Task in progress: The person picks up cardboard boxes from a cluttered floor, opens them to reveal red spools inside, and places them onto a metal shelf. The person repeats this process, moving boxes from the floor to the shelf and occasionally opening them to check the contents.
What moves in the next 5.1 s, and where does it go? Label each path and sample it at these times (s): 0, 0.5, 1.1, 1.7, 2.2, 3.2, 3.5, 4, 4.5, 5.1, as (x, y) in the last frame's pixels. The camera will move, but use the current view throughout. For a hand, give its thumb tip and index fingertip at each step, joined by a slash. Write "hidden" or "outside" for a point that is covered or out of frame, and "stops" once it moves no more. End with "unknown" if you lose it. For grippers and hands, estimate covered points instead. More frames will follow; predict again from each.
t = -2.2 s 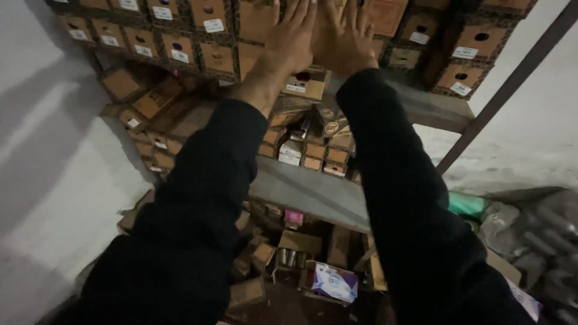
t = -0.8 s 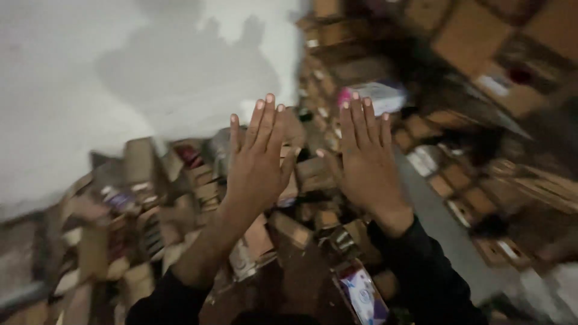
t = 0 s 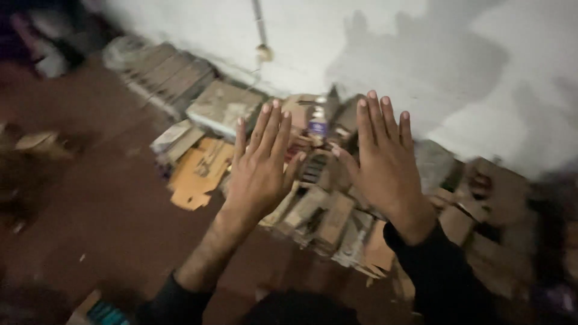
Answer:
left hand: (304, 156)/(289, 113) (87, 148)/(52, 123) outside outside outside outside outside outside outside outside
right hand: (335, 150)/(360, 101) (119, 130)/(110, 96) outside outside outside outside outside outside outside outside

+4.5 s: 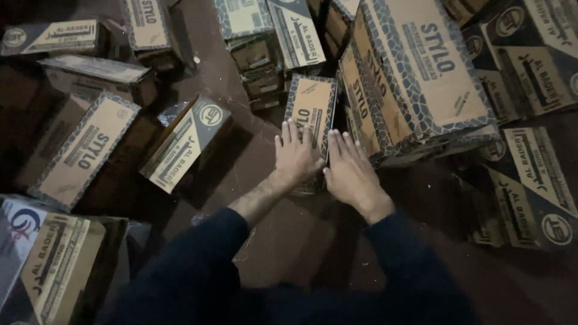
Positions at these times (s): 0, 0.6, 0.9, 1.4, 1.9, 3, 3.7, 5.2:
brown STYLO cardboard thread box with patterned edges: (309, 126) (302, 132) (303, 133) (306, 133) (297, 144) (301, 136) (289, 154) hidden
left hand: (322, 160)/(306, 127) (323, 139)/(304, 113) (279, 129)/(284, 110) (310, 137)/(297, 116) (276, 149)/(279, 127) (317, 181)/(299, 136) (281, 193)/(290, 138) unknown
right hand: (325, 169)/(331, 134) (322, 172)/(330, 144) (325, 185)/(328, 161) (317, 173)/(319, 178) (287, 186)/(295, 191) (321, 187)/(312, 147) (308, 178)/(293, 137) unknown

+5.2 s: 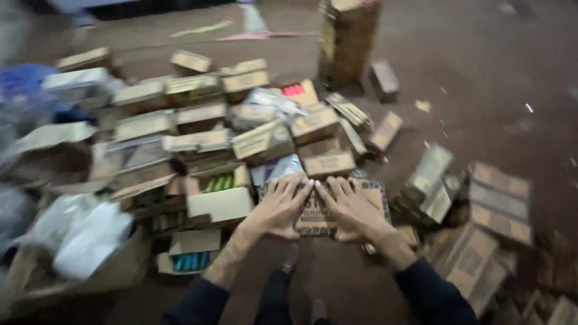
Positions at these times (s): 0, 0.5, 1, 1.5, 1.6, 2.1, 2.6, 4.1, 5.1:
brown STYLO cardboard thread box with patterned edges: (323, 207) (158, 293) outside outside outside outside outside hidden hidden
left hand: (298, 241)/(312, 180) outside/(129, 275) outside outside outside outside outside unknown
right hand: (338, 233)/(318, 185) (194, 310)/(126, 274) outside outside outside outside outside unknown

